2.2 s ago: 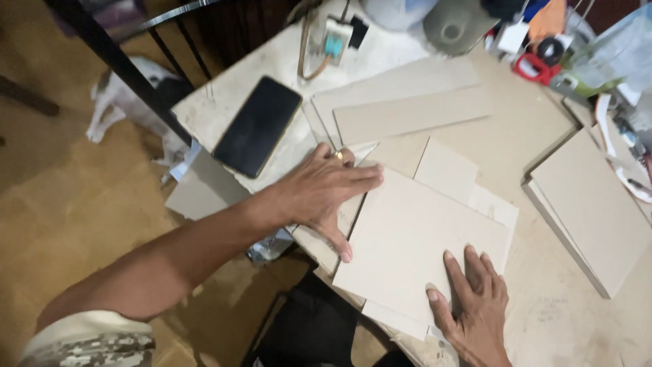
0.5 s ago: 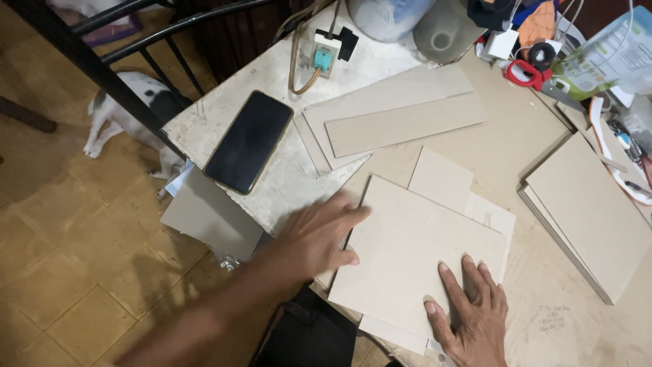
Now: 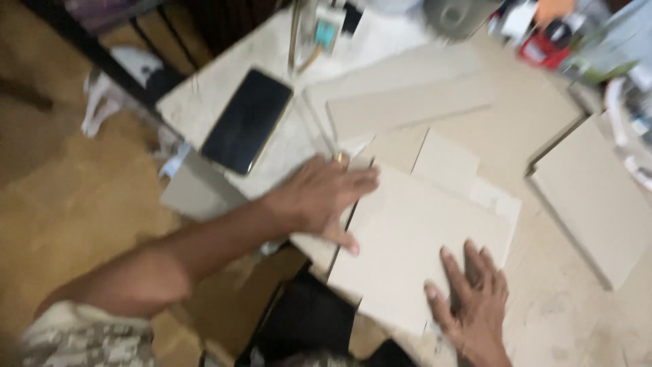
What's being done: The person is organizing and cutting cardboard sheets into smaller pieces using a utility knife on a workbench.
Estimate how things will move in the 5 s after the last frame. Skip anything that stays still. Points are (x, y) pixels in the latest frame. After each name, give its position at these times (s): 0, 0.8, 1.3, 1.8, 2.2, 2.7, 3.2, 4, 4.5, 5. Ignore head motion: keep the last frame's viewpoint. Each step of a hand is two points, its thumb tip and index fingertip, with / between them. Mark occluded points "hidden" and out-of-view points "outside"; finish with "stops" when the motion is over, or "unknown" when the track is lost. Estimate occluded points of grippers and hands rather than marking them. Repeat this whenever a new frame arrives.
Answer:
dark utility knife: hidden outside outside outside outside (525, 315) (521, 275) outside outside outside
left hand: (354, 253)/(375, 184) (359, 269)/(381, 187) (446, 253)/(458, 238) (475, 302)/(476, 242) (485, 321)/(499, 240) (468, 320)/(493, 237) (457, 321)/(498, 237) (468, 325)/(496, 236) (471, 330)/(499, 247) (481, 330)/(511, 241)
right hand: (432, 290)/(446, 253) (428, 292)/(445, 254) (435, 293)/(450, 258) outside outside (520, 334)/(529, 309) (512, 296)/(526, 271) outside outside outside/(553, 365)

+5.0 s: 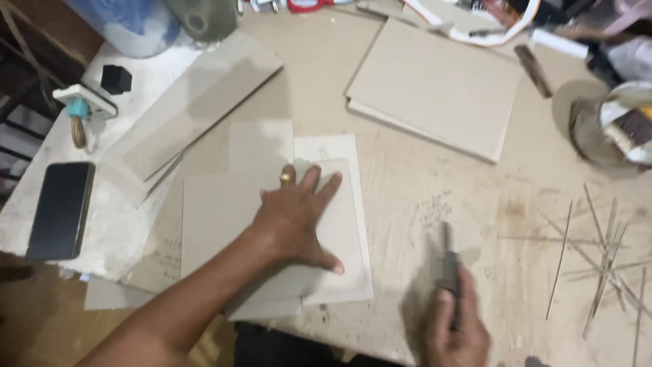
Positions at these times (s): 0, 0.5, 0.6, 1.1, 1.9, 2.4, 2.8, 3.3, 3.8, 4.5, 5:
dark utility knife: (449, 273) (346, 190) (346, 187) (340, 186) (352, 236) (364, 309) (369, 328) (370, 332) (367, 227) (344, 190) (341, 187)
right hand: (446, 295)/(459, 266) (358, 220)/(368, 189) (356, 219)/(368, 189) (353, 216)/(362, 185) (365, 267)/(372, 227) (371, 348)/(379, 298) outside/(382, 322) outside/(383, 332) (375, 256)/(386, 222) (357, 218)/(366, 185) (355, 206)/(362, 177)

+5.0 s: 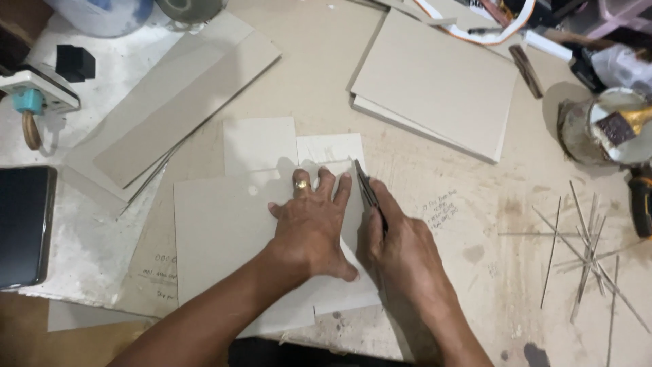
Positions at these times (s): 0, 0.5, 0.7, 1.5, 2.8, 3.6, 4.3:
dark utility knife: (370, 197) (381, 254) (386, 288) (424, 336) (368, 197) (387, 300) (399, 341)
right hand: (374, 213)/(376, 181) (385, 281)/(387, 236) (391, 322)/(393, 272) outside/(432, 333) (380, 215)/(377, 188) (393, 339)/(395, 286) outside/(414, 332)

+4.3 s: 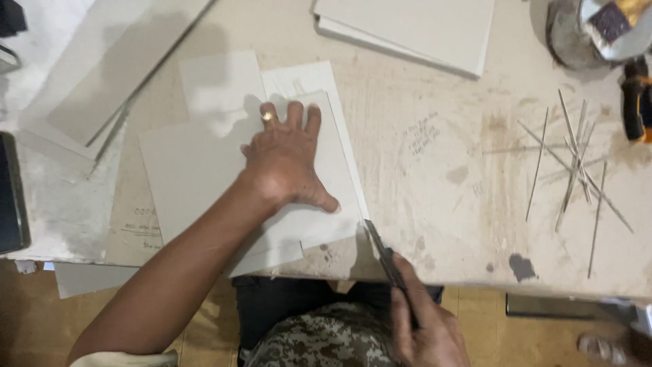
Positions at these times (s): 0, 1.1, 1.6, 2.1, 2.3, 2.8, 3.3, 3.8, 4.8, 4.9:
dark utility knife: (387, 263) (344, 134) (345, 128) (361, 186) (370, 223) (379, 264) (374, 214) (430, 205) (345, 134) (344, 133)
thin cardboard strip: hidden hidden hidden hidden (345, 158) (345, 158) (345, 158) (386, 131) (406, 132) (406, 132)
right hand: (395, 295)/(401, 253) (350, 159)/(353, 119) (350, 144)/(349, 112) (365, 212)/(367, 170) (378, 258)/(378, 210) (389, 302)/(390, 259) (379, 242)/(385, 203) (419, 231)/(436, 194) (348, 160)/(352, 121) (347, 158)/(351, 120)

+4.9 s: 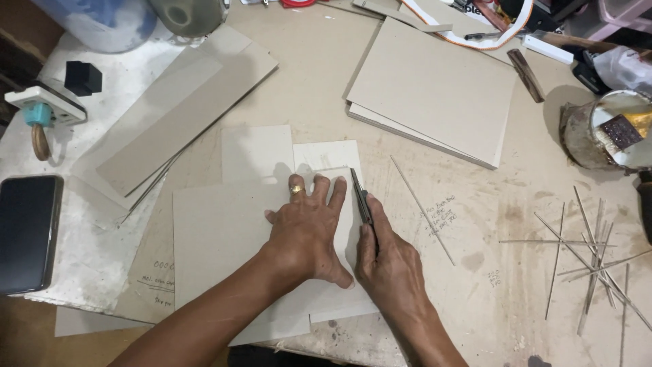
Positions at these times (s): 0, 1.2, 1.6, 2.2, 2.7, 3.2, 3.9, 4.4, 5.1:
dark utility knife: (364, 207) (386, 343) (387, 349) (390, 244) (364, 209) (362, 204) (382, 320) (396, 360) (384, 301)
right hand: (365, 232)/(372, 196) outside/(392, 334) outside/(394, 344) (391, 276)/(400, 237) (364, 239)/(372, 201) (363, 229)/(367, 192) (387, 366)/(392, 311) outside/(407, 352) (389, 332)/(395, 288)

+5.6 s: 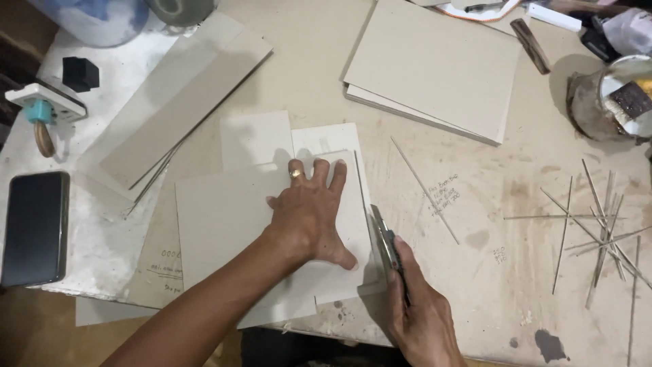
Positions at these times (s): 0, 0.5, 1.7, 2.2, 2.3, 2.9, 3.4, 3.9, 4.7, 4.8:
dark utility knife: (390, 250) (383, 261) (411, 316) (449, 286) (419, 276) (365, 190) (359, 185) (376, 251) (391, 328) (399, 330)
thin cardboard strip: (365, 209) (365, 209) (365, 209) (445, 186) (470, 195) stops
right hand: (392, 282)/(399, 239) (386, 294)/(392, 250) (417, 348)/(419, 304) (440, 316)/(455, 278) (423, 307)/(434, 267) (367, 216)/(374, 180) (362, 208)/(365, 172) (379, 284)/(384, 241) outside/(402, 323) outside/(408, 321)

